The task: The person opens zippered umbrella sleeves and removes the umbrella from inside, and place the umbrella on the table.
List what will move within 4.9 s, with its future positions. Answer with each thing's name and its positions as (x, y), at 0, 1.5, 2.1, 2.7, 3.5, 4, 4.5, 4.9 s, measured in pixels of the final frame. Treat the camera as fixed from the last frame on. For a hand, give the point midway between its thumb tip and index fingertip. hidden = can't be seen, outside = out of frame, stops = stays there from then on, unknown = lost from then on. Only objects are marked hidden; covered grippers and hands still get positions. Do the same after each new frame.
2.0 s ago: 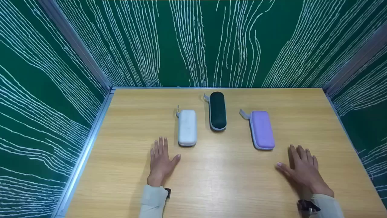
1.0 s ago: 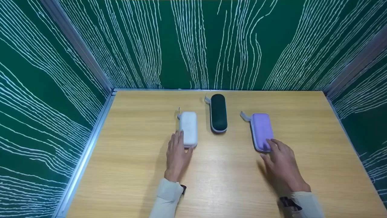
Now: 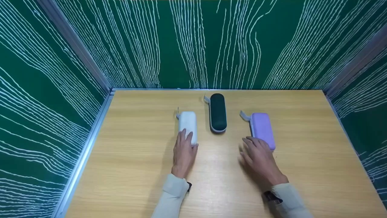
right hand: (250, 144) (230, 137) (227, 136) (226, 134) (220, 131) (219, 129) (217, 129) (215, 127)

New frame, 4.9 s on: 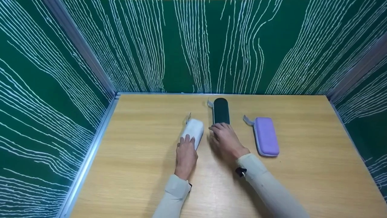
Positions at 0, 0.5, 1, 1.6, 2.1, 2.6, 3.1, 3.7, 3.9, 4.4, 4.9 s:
left hand: (202, 143) (201, 142) (200, 144) (199, 145) (198, 146) stops
right hand: (218, 131) (215, 129) (215, 128) (214, 126) (214, 124) (213, 124) (210, 123) (209, 124) stops

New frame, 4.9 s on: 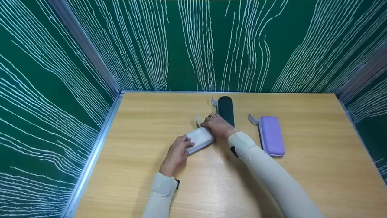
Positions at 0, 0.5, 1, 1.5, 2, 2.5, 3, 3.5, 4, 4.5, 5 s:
right hand: (211, 125) (211, 125) (212, 125) (213, 126) (213, 125) (217, 125) (220, 128) (222, 130) (223, 131) (221, 132) (220, 132)

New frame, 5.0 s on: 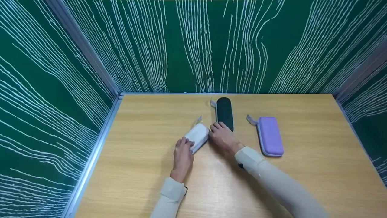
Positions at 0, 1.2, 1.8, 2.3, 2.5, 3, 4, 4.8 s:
right hand: (218, 133) (216, 138) (213, 139) (210, 141) (209, 141) (209, 140) (209, 144) (209, 148)

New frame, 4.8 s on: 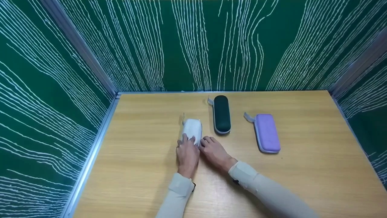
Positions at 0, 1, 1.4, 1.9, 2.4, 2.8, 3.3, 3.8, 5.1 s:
right hand: (207, 146) (209, 147) (210, 147) (213, 148) (215, 147) (215, 147) (215, 147) (216, 147) (220, 148)

